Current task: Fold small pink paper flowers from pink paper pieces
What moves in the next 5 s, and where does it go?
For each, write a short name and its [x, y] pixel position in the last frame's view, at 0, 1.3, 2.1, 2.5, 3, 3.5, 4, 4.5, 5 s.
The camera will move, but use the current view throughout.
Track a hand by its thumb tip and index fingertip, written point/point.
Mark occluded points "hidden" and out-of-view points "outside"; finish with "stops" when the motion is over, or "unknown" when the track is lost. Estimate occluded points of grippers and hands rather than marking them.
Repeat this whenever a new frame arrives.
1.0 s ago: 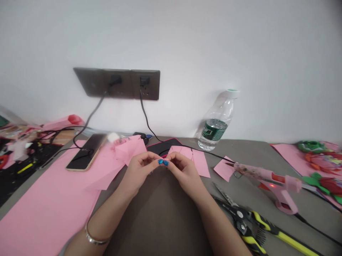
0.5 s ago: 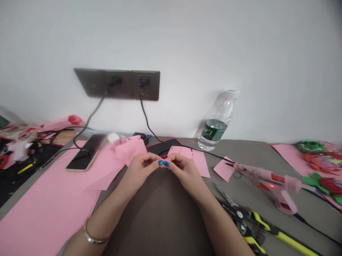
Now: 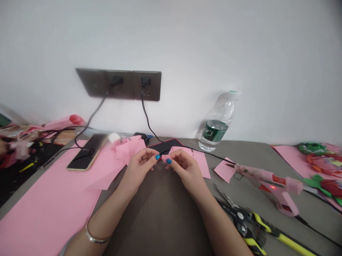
left hand: [159, 156]/[160, 155] [165, 161]/[164, 160] [162, 157]/[165, 152] [161, 156]/[163, 153] [164, 158]/[163, 160] [165, 160]/[166, 160] [164, 159]/[165, 157] stops
right hand: [167, 159]/[170, 161] [167, 160]/[170, 164] [168, 160]/[165, 162] [171, 159]/[169, 159] [168, 159]/[165, 161] [168, 159]/[171, 164] [171, 160]/[163, 162] [168, 160]/[167, 164] [169, 160]/[167, 162]

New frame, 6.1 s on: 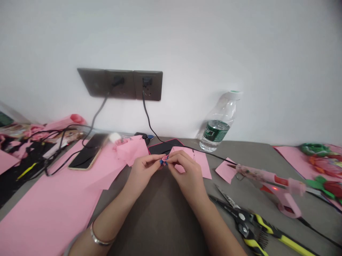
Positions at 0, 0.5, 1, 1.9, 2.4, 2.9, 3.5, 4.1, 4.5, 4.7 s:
left hand: [165, 160]/[168, 155] [166, 162]/[169, 156] [168, 163]/[167, 157] [165, 160]/[163, 160] [167, 167]/[166, 162] [163, 161]/[162, 159] [161, 163]/[168, 167] [160, 159]/[163, 162] [162, 161]/[165, 163] [160, 160]/[164, 161]
right hand: [169, 161]/[166, 166] [170, 159]/[171, 161] [169, 160]/[168, 157] [166, 159]/[167, 162] [166, 161]/[170, 163] [165, 161]/[168, 160] [166, 160]/[171, 162] [168, 159]/[166, 157] [168, 160]/[166, 159] [168, 157]/[166, 155]

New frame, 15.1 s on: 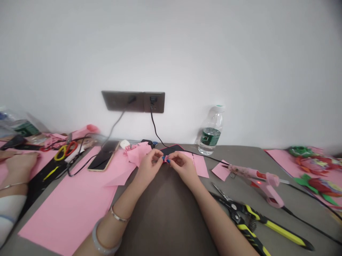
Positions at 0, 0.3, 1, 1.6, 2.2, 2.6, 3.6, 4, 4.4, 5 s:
small pink paper flower: hidden hidden [151, 152] [151, 152] [151, 152] [151, 152] [151, 152] [151, 152] [151, 153] [160, 156]
pink paper square: [141, 154] [147, 156] [162, 161] [161, 160] [160, 159] [161, 163] stops

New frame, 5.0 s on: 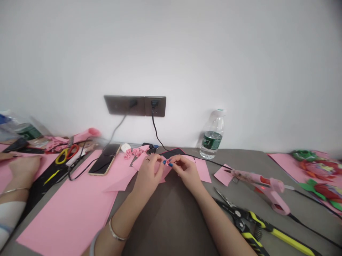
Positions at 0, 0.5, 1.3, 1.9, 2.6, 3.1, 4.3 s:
left hand: [163, 162]/[165, 162] [166, 161]/[166, 166] [167, 161]/[166, 168] [168, 159]/[165, 165] [166, 160]/[165, 164] [168, 160]/[166, 167] [170, 160]/[168, 165]
right hand: [170, 162]/[170, 164] [168, 164]/[170, 161] [169, 165]/[169, 162] [171, 162]/[174, 160] [170, 162]/[172, 161] [170, 164]/[170, 163] [175, 158]/[175, 156]

